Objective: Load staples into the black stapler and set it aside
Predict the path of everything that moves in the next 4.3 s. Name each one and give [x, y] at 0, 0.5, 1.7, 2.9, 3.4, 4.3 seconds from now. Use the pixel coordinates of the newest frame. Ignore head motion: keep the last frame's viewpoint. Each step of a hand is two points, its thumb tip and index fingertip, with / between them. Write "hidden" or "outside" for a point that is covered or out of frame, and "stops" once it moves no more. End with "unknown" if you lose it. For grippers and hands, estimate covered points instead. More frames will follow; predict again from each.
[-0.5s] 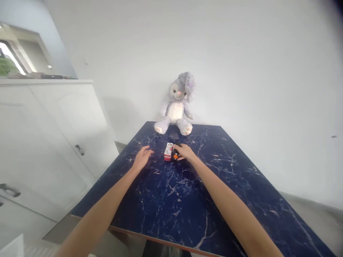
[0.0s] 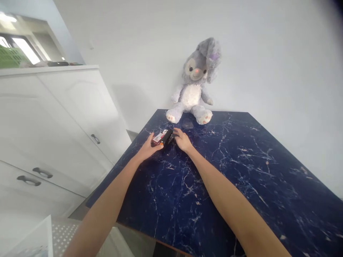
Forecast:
black stapler with orange tip: [167, 138] [171, 141] [170, 142] [170, 142] [172, 141] [170, 149]
small white and red staple box: [158, 138] [159, 137] [153, 135] [160, 135] [164, 136] [166, 142]
left hand: [162, 145]/[154, 132] [160, 142]/[155, 134] [149, 136]/[148, 133] [157, 139]/[155, 133] [161, 140]/[160, 135] [163, 141]/[164, 139]
right hand: [177, 137]/[173, 130] [187, 137]/[182, 134] [184, 143]/[180, 139] [186, 140]/[185, 135] [187, 138]/[186, 137] [173, 140]/[170, 137]

